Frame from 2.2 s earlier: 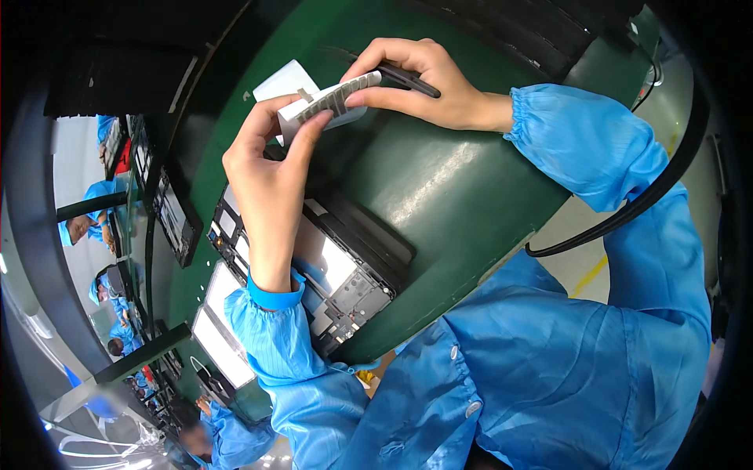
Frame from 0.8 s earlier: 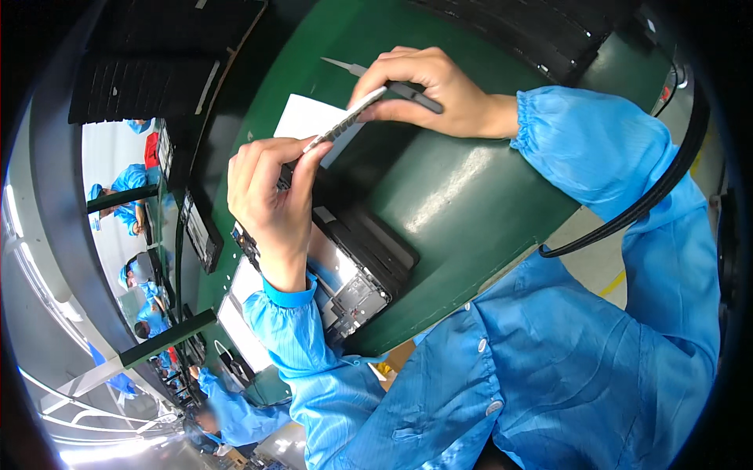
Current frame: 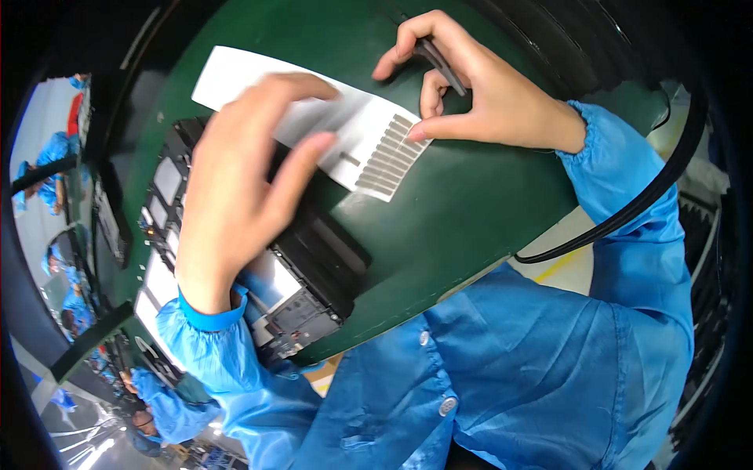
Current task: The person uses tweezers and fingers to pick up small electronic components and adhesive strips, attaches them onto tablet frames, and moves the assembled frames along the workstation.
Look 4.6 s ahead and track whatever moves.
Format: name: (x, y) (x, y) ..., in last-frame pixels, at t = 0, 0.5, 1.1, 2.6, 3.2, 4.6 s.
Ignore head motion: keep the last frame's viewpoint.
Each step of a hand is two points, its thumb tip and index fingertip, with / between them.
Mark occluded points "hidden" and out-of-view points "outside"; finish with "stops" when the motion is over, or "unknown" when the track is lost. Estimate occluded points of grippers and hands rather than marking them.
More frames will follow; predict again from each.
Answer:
black tweezers: (433, 56) (444, 59) (436, 41) hidden (444, 49) (197, 67)
white sheet of adhesive strips: (315, 113) (315, 115) (308, 99) stops
left hand: (320, 133)/(321, 95) (317, 178)/(369, 130) (325, 157)/(359, 118) (161, 235)/(162, 208) (357, 137)/(375, 105) (193, 172)/(192, 151)
right hand: (422, 127)/(403, 57) (432, 55)/(422, 78) (419, 45)/(422, 55) outside (426, 56)/(431, 60) (176, 94)/(203, 84)

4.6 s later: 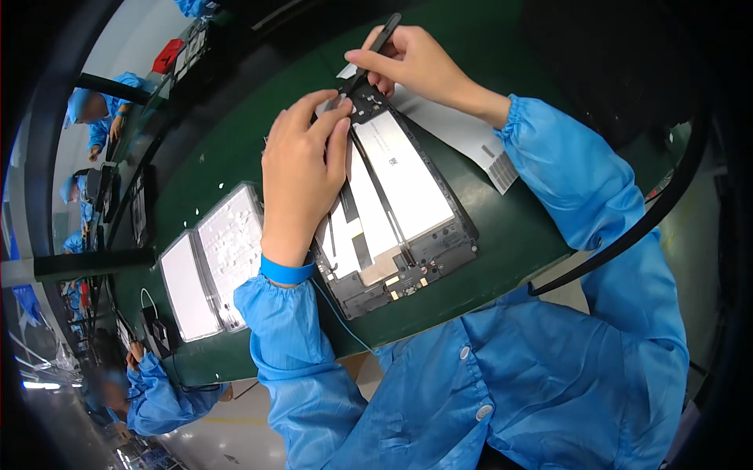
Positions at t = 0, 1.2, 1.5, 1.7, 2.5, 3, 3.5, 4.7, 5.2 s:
black tweezers: (372, 52) (214, 282) (219, 301) (219, 287) (190, 291) (190, 295) (195, 294) (293, 33) (360, 71)
black and silver tablet frame: (382, 194) (382, 194) (382, 194) (382, 194) (382, 194) (382, 194) (382, 194) (382, 194) (367, 201)
small dark round component: hidden (226, 320) (226, 320) (226, 320) (222, 311) (204, 321) (219, 316) (234, 77) hidden
left hand: (344, 121)/(346, 107) (228, 325)/(215, 319) (223, 325)/(216, 313) (226, 323)/(222, 311) (220, 317)/(221, 317) (202, 324)/(195, 320) (221, 318)/(211, 320) (255, 95)/(241, 87) (323, 107)/(313, 108)
right hand: (349, 61)/(365, 67) (242, 281)/(223, 298) (244, 294)/(234, 314) (243, 282)/(233, 300) (195, 311)/(195, 304) (196, 314)/(194, 308) (203, 313)/(201, 307) (255, 73)/(268, 69) (351, 118)/(354, 80)

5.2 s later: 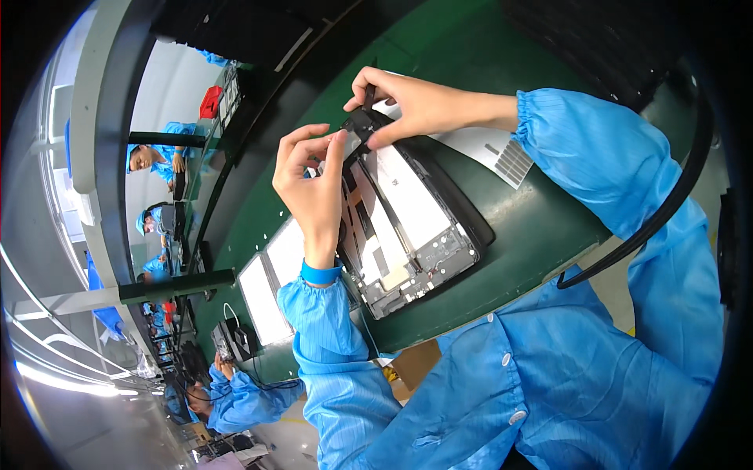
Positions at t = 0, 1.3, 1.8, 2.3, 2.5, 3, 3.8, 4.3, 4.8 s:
black tweezers: (369, 94) (392, 100) hidden hidden hidden (532, 67) (532, 69) (344, 104) (341, 118)
black and silver tablet frame: (398, 211) (406, 208) (355, 217) (281, 128) (267, 164) stops
black and silver tablet frame: hidden hidden hidden (425, 191) (416, 191) (403, 205) stops
left hand: (343, 136)/(336, 138) (370, 143)/(363, 138) (349, 226)/(314, 200) (371, 206)/(354, 186) (362, 210)/(345, 189) (474, 202)/(484, 175) (528, 183)/(533, 149) (340, 183)/(301, 166) (343, 182)/(329, 167)
right hand: (373, 137)/(366, 104) (383, 127)/(378, 102) (397, 157)/(393, 115) (299, 74)/(300, 61) (282, 64)/(289, 66) (524, 60)/(519, 68) (523, 57)/(525, 67) (327, 112)/(346, 108) (322, 124)/(348, 124)

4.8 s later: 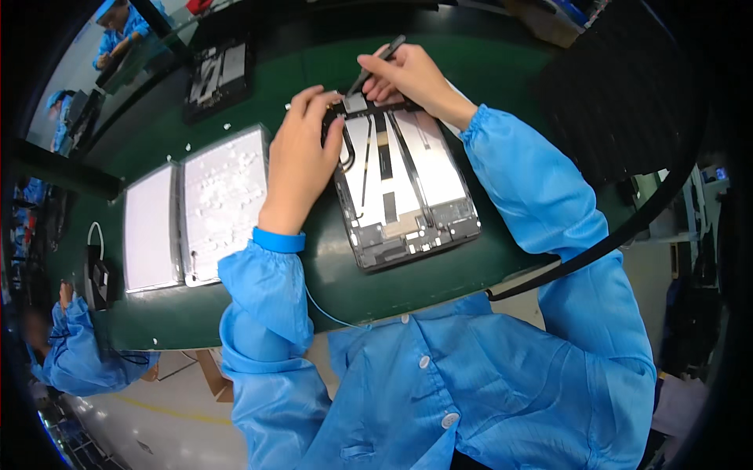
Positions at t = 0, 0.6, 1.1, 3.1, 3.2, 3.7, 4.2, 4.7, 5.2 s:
black tweezers: (374, 66) (550, 111) (533, 146) (426, 10) (332, 35) (198, 241) (202, 227) (201, 219) (195, 195)
small dark round component: hidden hidden hidden hidden hidden hidden (200, 261) (197, 249) (194, 237)
left hand: (341, 120)/(336, 98) (458, 141)/(464, 124) (477, 166)/(490, 145) (421, 118)/(407, 106) (418, 157)/(399, 145) (259, 274)/(263, 278) (204, 267)/(196, 261) (209, 267)/(203, 269) (195, 241)/(190, 240)
right hand: (360, 58)/(369, 76) (533, 110)/(529, 117) (526, 143)/(522, 149) (389, 18)/(378, 15) (302, 53)/(291, 51) (211, 256)/(198, 257) (221, 240)/(204, 239) (212, 237)/(200, 228) (193, 228)/(187, 210)

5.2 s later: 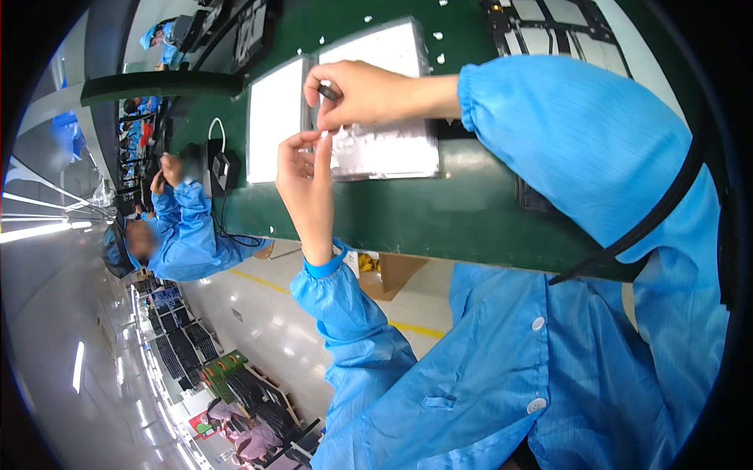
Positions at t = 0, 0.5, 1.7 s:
black tweezers: (327, 92) (329, 83) (319, 6)
small dark round component: (325, 134) (331, 134) (307, 55)
left hand: (325, 138)/(320, 136) (335, 140)/(324, 139) (314, 67)/(302, 62)
right hand: (324, 125)/(317, 106) (317, 114)/(315, 97) (302, 45)/(300, 20)

